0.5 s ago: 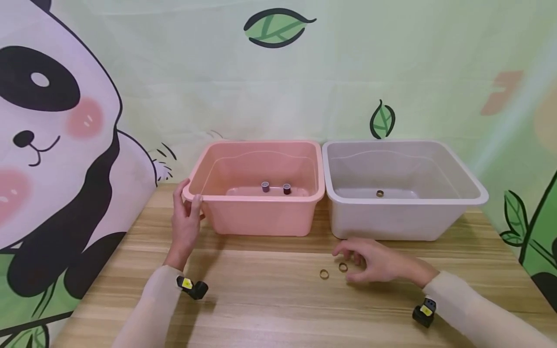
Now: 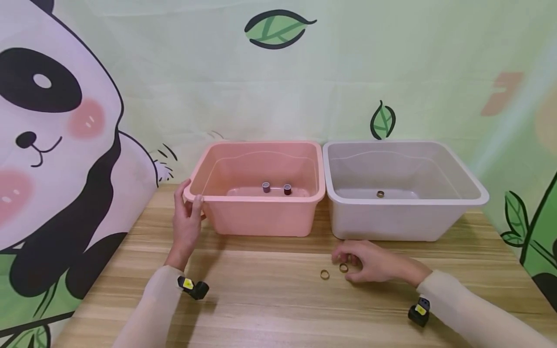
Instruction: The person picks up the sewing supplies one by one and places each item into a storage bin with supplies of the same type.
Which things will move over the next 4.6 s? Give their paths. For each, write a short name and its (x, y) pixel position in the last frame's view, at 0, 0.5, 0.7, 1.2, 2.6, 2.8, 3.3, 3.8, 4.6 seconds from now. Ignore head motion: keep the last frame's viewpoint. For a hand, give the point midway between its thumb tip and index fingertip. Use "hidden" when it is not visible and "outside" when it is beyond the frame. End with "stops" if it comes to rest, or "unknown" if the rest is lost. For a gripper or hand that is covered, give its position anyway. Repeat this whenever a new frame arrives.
gold thimble ring: (344, 268) (344, 268) (344, 268) (344, 268) (343, 257) (344, 257) (344, 253) (344, 252) (349, 240)
right hand: (332, 261) (335, 262) (334, 261) (334, 261) (334, 251) (335, 250) (334, 246) (335, 247) (339, 235)

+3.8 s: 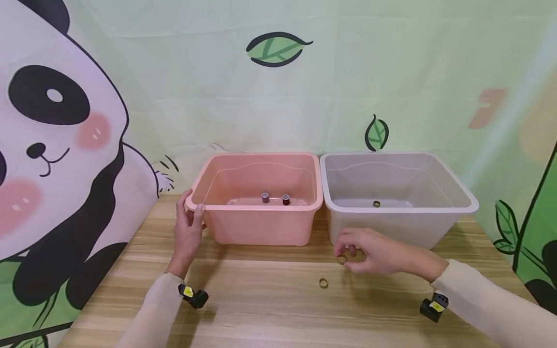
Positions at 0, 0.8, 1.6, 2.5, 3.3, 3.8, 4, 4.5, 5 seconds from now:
gold thimble ring: (341, 259) (346, 246) (353, 220) (363, 185) (366, 172) (369, 166) (370, 163) (371, 161) (376, 159)
right hand: (333, 255) (336, 243) (344, 220) (354, 188) (356, 175) (360, 170) (360, 168) (360, 165) (364, 163)

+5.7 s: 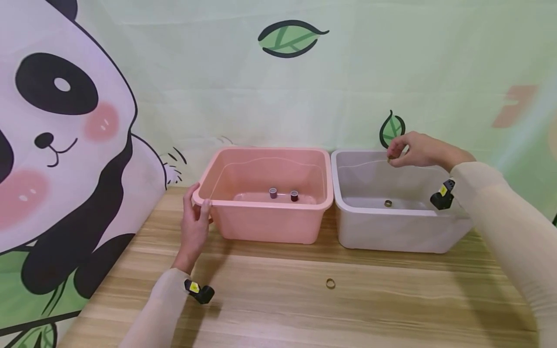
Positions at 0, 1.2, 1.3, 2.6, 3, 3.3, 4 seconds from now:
gold thimble ring: (392, 159) (379, 202) stops
right hand: (378, 163) (378, 161) (378, 160) (373, 162) (369, 173) (363, 181) (351, 204)

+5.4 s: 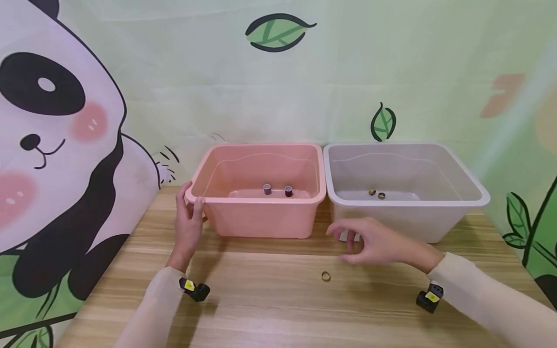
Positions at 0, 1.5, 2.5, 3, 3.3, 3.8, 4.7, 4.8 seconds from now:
gold thimble ring: (326, 276) (326, 276) (327, 277) (327, 276) (327, 271) (329, 264) (332, 256) (332, 255)
right hand: (326, 241) (321, 270) (321, 270) (322, 269) (323, 263) (324, 259) (327, 250) (328, 248)

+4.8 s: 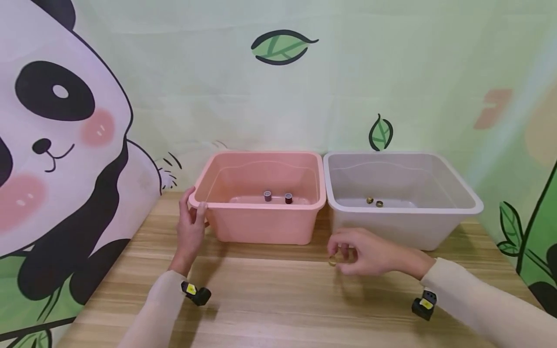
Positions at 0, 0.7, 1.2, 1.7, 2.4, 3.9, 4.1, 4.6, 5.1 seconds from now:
gold thimble ring: (332, 260) (337, 242) (342, 219) (350, 193) (362, 174) (384, 160) (385, 160) (381, 175) (393, 201)
right hand: (327, 254) (331, 237) (336, 217) (342, 195) (354, 177) (374, 164) stops

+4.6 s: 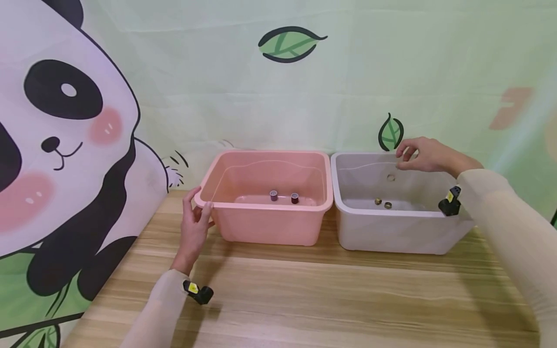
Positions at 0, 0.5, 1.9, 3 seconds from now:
gold thimble ring: (391, 177) (403, 204) stops
left hand: (208, 192) (208, 192) (207, 193) (211, 231)
right hand: (384, 163) (385, 162) (376, 174) (395, 244)

